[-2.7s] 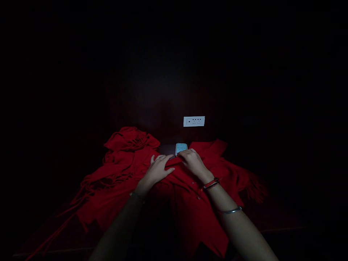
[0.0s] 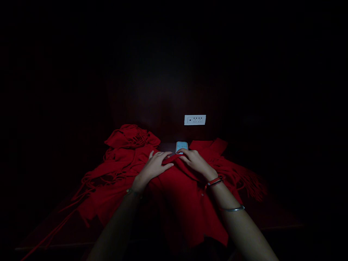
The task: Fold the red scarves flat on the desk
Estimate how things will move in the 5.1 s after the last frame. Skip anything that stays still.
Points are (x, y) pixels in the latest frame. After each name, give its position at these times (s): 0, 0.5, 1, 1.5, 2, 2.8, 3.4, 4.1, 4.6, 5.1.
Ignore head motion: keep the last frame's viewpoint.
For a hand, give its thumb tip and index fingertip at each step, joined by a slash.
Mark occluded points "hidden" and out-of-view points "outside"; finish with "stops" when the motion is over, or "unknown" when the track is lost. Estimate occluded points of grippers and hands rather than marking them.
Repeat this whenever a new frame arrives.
red fringed scarf: (171, 187) (166, 185) (168, 186) (167, 184) (164, 182) (165, 185) (165, 185) (164, 187) (172, 176) (168, 187)
left hand: (170, 162)/(171, 153) (145, 146)/(145, 147) (169, 157)/(170, 158) (161, 155)/(160, 148) (149, 146)/(150, 145) (165, 157)/(166, 148) (156, 150)/(157, 153) (168, 153)/(168, 156) (156, 156)/(156, 157) (156, 146)/(156, 150)
right hand: (180, 156)/(177, 154) (181, 161)/(181, 161) (179, 158)/(178, 159) (181, 154)/(178, 154) (181, 153)/(180, 154) (177, 155)/(176, 154) (180, 156)/(176, 156) (174, 154)/(172, 155) (234, 110)/(230, 113) unknown

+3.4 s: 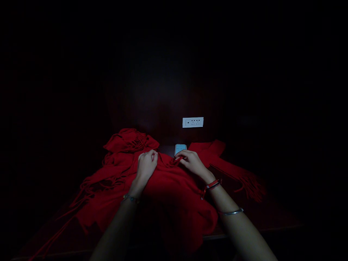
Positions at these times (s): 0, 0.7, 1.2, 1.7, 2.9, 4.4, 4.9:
red fringed scarf: (164, 188) (163, 191) (171, 179) (167, 190) (166, 176) (164, 175) (154, 151)
left hand: (155, 154)/(156, 157) (166, 156)/(167, 159) (154, 159)/(154, 161) (154, 149)/(154, 153) (130, 138)/(127, 141) (118, 150)/(112, 157) (100, 108)/(96, 112)
right hand: (179, 159)/(175, 159) (173, 157)/(170, 158) (229, 112)/(226, 115) unknown

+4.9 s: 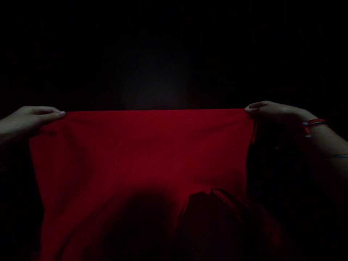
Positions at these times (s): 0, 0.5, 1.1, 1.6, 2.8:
red fringed scarf: (144, 174) (151, 195) (149, 197) (130, 201) (104, 214)
left hand: (71, 115)/(68, 121) (116, 152)/(109, 156) (120, 158)/(117, 151) unknown
right hand: (242, 113)/(242, 118) (222, 151)/(222, 152) (220, 161)/(219, 161) (229, 184)/(225, 185) (231, 210)/(223, 209)

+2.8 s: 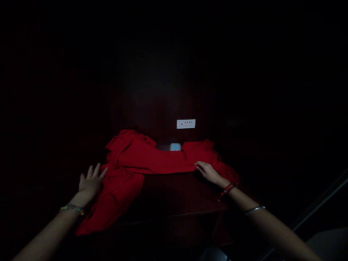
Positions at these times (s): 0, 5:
red fringed scarf: (133, 168) (149, 176)
right hand: (196, 167)/(193, 167) (241, 195)/(239, 201)

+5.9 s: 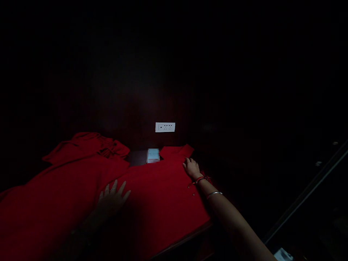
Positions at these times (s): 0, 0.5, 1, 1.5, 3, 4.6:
red fringed scarf: (109, 203) (107, 205) (114, 197) (109, 198) (95, 231) (120, 185)
left hand: (125, 197)/(127, 191) (152, 176)/(149, 168) (174, 173)/(171, 165) (148, 167)/(150, 166) (138, 178)/(139, 176) unknown
right hand: (184, 164)/(186, 159) (181, 160)/(181, 158) (185, 169)/(183, 164) (177, 161)/(176, 156) (166, 200)/(156, 187) (196, 145)/(195, 144)

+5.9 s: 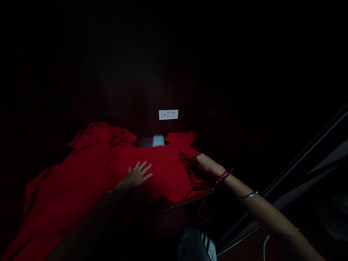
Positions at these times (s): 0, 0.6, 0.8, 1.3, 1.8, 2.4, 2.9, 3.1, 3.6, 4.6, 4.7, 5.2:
left hand: (151, 174)/(151, 165) (164, 165)/(161, 159) (163, 165)/(161, 158) unknown
right hand: (199, 161)/(196, 164) (181, 160)/(179, 162) (190, 157)/(188, 159) (177, 152)/(174, 151) (194, 142)/(193, 144) (185, 146)/(186, 148) (179, 155)/(176, 155) (183, 154)/(182, 156) (185, 176)/(180, 176) (207, 175)/(205, 178) (203, 175)/(199, 177) (208, 184)/(208, 188)

